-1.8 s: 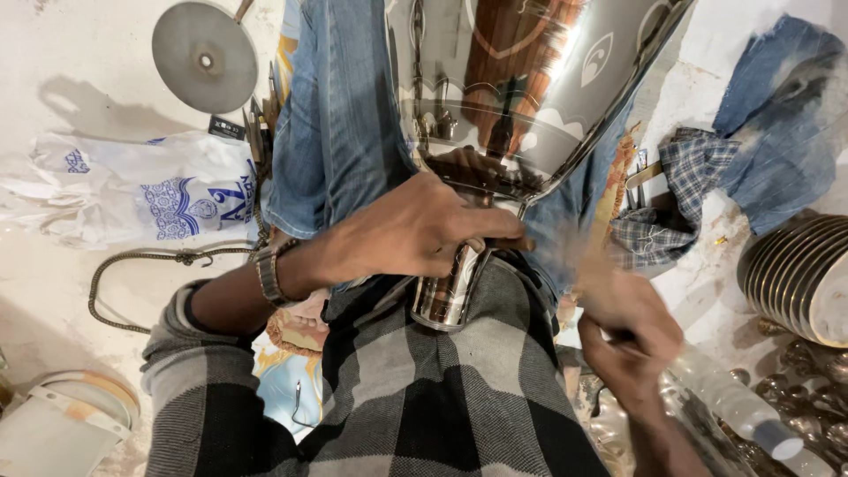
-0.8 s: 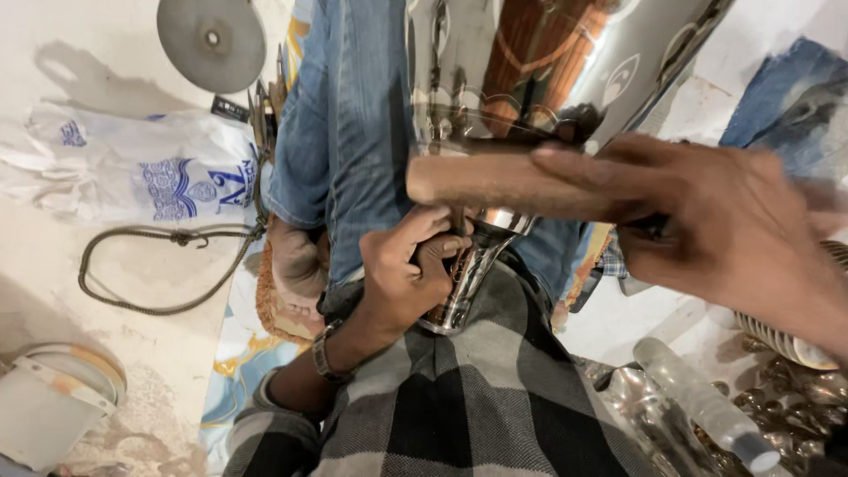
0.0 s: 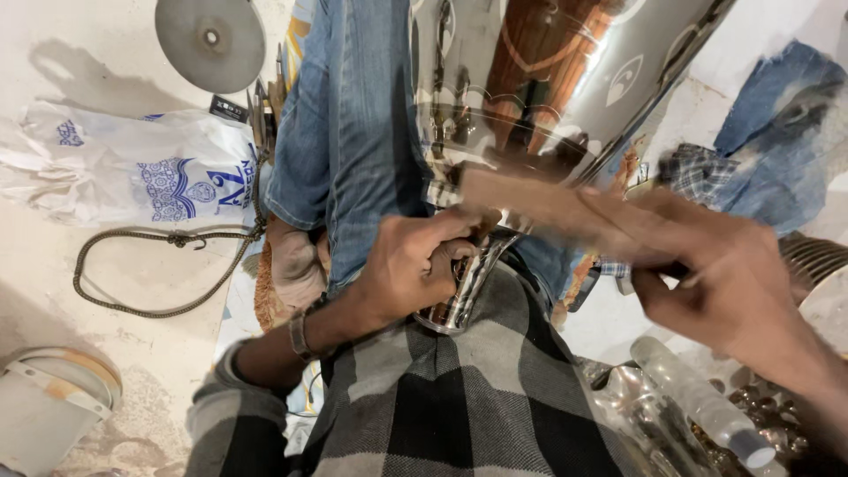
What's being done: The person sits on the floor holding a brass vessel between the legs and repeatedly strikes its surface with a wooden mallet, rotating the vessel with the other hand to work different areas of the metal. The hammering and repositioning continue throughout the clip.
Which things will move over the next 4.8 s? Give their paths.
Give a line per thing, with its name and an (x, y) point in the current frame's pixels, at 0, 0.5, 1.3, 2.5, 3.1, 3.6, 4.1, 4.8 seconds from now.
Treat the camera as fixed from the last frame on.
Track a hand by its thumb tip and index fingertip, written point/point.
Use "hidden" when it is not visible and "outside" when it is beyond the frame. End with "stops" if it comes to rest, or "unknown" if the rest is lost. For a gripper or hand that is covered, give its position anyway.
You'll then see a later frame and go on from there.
large shiny engraved metal vase: (530, 93) (528, 118) (495, 120) (509, 83) (496, 71) (501, 85) (506, 99) (503, 125)
wooden stick mallet: (563, 215) (660, 318) (590, 261) (528, 159) (488, 115) (479, 154) (581, 211) (622, 392)
small engraving chisel: (481, 225) (502, 281) (453, 241) (440, 206) (412, 212) (430, 219) (458, 243) (485, 314)
left hand: (447, 253)/(479, 217) (451, 290)/(522, 268) (441, 252)/(459, 218) (429, 215)/(442, 185) (418, 219)/(408, 192) (426, 221)/(431, 199) (430, 253)/(456, 226) (426, 331)/(499, 300)
right hand: (636, 265)/(609, 192) (613, 353)/(625, 343) (547, 303)/(577, 271) (619, 197)/(565, 117) (578, 162)/(518, 80) (558, 177)/(487, 120) (656, 284)/(610, 232) (584, 365)/(604, 354)

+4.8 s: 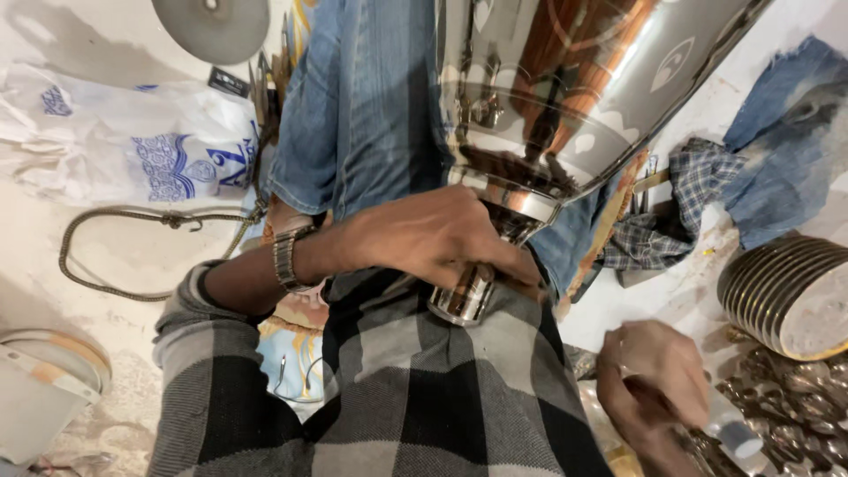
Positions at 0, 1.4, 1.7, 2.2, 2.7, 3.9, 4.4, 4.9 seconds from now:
large shiny engraved metal vase: (550, 86) (560, 53) (556, 63) (561, 67) (558, 58) (548, 89) (539, 100) (535, 107)
wooden stick mallet: (652, 364) (548, 127) (536, 130) (527, 173) (609, 131) (601, 314) (628, 359) (574, 303)
small engraving chisel: (523, 286) (460, 211) (466, 223) (473, 231) (493, 225) (540, 290) (540, 302) (530, 273)
left hand: (467, 302)/(533, 273) (467, 222)/(465, 196) (472, 227)/(457, 200) (469, 231)/(472, 213) (472, 230)/(490, 203) (521, 284)/(558, 280) (504, 267)/(548, 286) (472, 260)/(535, 257)
right hand: (611, 340)/(636, 328) (653, 172)/(590, 106) (618, 161)/(557, 97) (632, 192)/(553, 142) (691, 234)/(638, 189) (585, 341)/(626, 316) (576, 338)/(586, 342) (574, 342)/(594, 314)

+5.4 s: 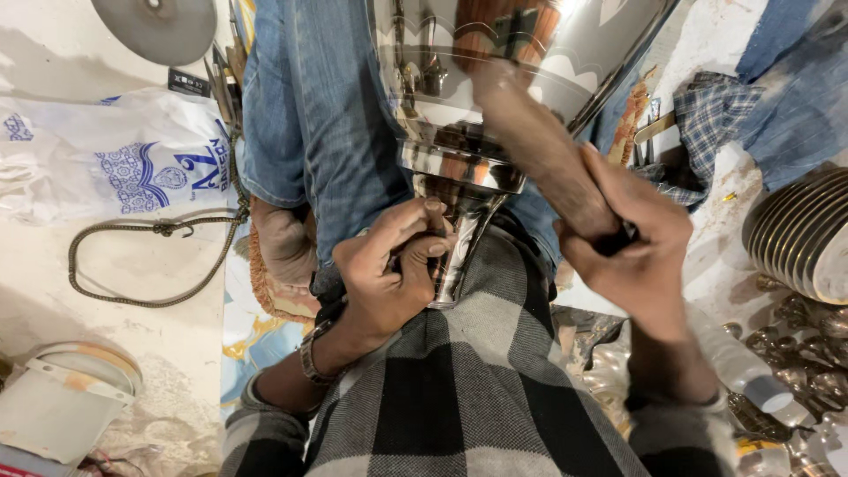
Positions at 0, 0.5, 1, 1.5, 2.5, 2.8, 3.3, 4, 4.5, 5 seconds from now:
large shiny engraved metal vase: (488, 60) (497, 35) (498, 47) (502, 35) (505, 42) (501, 41) (492, 46) (511, 48) (531, 30) (510, 43)
wooden stick mallet: (546, 156) (508, 115) (594, 170) (602, 290) (573, 331) (591, 320) (601, 345) (624, 233) (531, 138) (676, 87)
small engraving chisel: (436, 225) (443, 236) (486, 222) (516, 250) (510, 305) (527, 295) (517, 305) (471, 238) (460, 239) (478, 238)
left hand: (429, 229)/(433, 199) (431, 234)/(433, 216) (439, 266)/(478, 214) (447, 254)/(520, 228) (467, 270)/(520, 293) (482, 257)/(514, 268) (470, 276)/(523, 294) (435, 244)/(474, 209) (452, 241)/(459, 221) (440, 260)/(476, 218)
right hand: (576, 234)/(593, 166) (623, 192)/(571, 101) (642, 250)/(633, 200) (580, 314)/(618, 276) (563, 338)/(614, 340) (569, 311)/(636, 315) (568, 345)/(589, 316) (576, 269)/(608, 237) (615, 206)/(630, 118) (683, 218)/(719, 160)

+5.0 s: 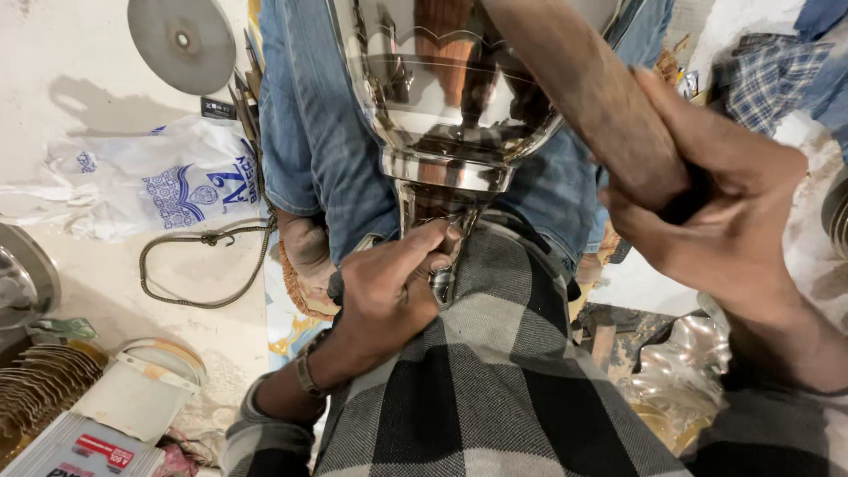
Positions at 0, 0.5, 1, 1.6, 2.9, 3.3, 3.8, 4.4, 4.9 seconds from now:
large shiny engraved metal vase: (461, 69) (469, 72) (463, 78) (470, 81) (478, 55) (479, 47) (476, 49) (476, 34) (482, 38)
wooden stick mallet: (596, 99) (519, 221) (593, 237) (617, 330) (507, 160) (554, 176) (515, 146) (485, 129) (477, 159)
small engraving chisel: (449, 240) (467, 243) (484, 246) (500, 284) (431, 220) (447, 232) (418, 227) (412, 227) (417, 232)
left hand: (420, 260)/(443, 223) (412, 266)/(439, 236) (437, 281)/(477, 234) (451, 269)/(509, 264) (426, 230)/(435, 206) (424, 233)/(450, 214) (417, 233)/(420, 216) (416, 235)/(415, 212) (418, 230)/(417, 208)
right hand: (627, 215)/(627, 165) (595, 236)/(579, 186) (592, 276)/(597, 249) (565, 315)/(590, 299) (595, 201)/(566, 176) (632, 233)/(582, 142) (651, 182)/(606, 154) (594, 158)/(499, 75) (573, 143)/(475, 105)

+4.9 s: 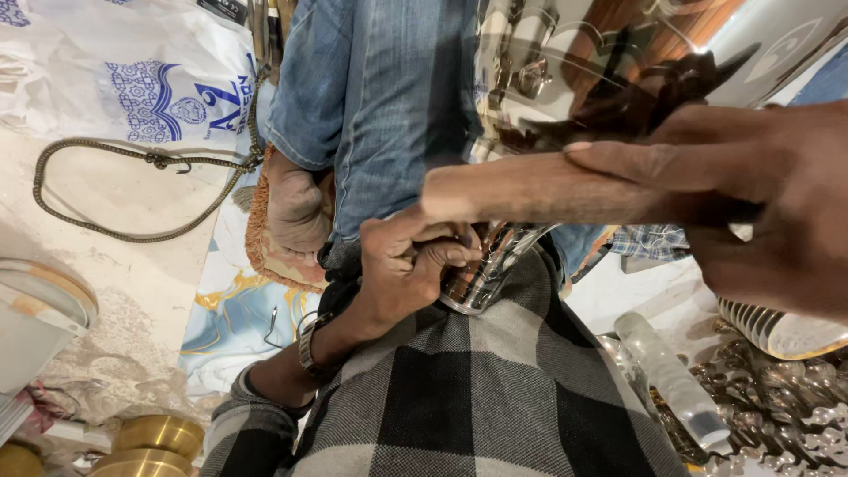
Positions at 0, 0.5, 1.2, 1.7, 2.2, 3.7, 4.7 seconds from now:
large shiny engraved metal vase: (603, 73) (606, 51) (601, 77) (595, 80) (578, 101) (592, 88) (595, 64)
wooden stick mallet: (570, 191) (572, 128) (586, 210) (603, 259) (607, 292) (589, 342) (689, 155)
small engraving chisel: (465, 236) (469, 225) (488, 240) (504, 258) (549, 310) (540, 320) (507, 239)
left hand: (465, 233)/(473, 213) (470, 229)/(475, 204) (479, 238)/(496, 221) (472, 247)/(512, 235) (514, 285)/(568, 303) (511, 276)/(538, 302) (475, 238)/(507, 224)
right hand: (666, 206)/(597, 143) (678, 192)/(628, 102) (701, 247)/(654, 189) (644, 299)/(653, 252) (557, 302)/(572, 290) (587, 307)/(594, 310) (722, 302)/(688, 207)

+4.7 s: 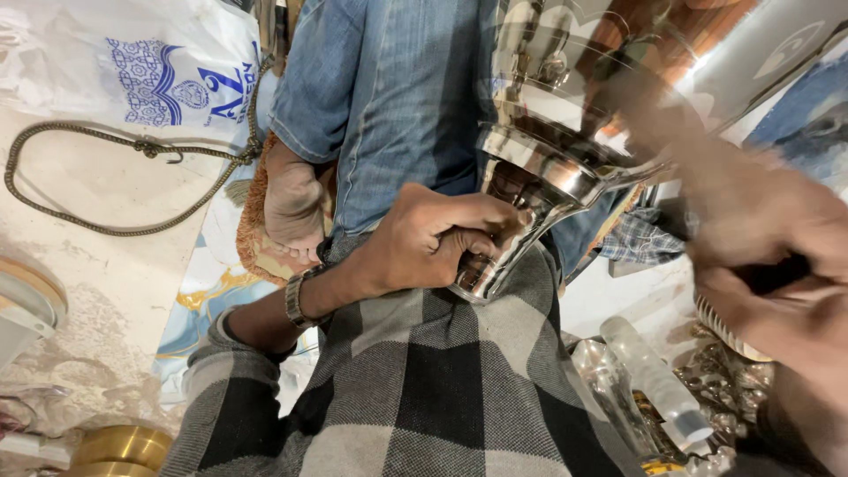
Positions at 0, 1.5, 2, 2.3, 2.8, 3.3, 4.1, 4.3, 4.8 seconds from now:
large shiny engraved metal vase: (603, 60) (621, 67) (584, 95) (567, 107) (591, 140) (589, 118) (574, 101) (584, 95) (601, 77)
wooden stick mallet: (682, 152) (746, 178) (641, 248) (657, 315) (633, 321) (608, 326) (661, 285) (730, 295) (604, 165)
small engraving chisel: (511, 228) (540, 186) (573, 243) (571, 259) (550, 281) (554, 278) (572, 249) (573, 236) (517, 197)
left hand: (479, 227)/(513, 212) (531, 187)/(552, 160) (515, 215)/(581, 224) (535, 210)/(585, 234) (589, 247)/(578, 249) (560, 248)/(559, 248) (512, 205)/(562, 216) (521, 208)/(578, 205) (486, 194)/(519, 178)
right hand: (710, 292)/(682, 200) (659, 246)/(690, 206) (577, 252)/(581, 255) (580, 258)/(596, 264) (561, 257)/(589, 266) (581, 266)/(599, 275) (615, 251)/(640, 254) (635, 254)/(652, 248) (678, 212)/(678, 184)

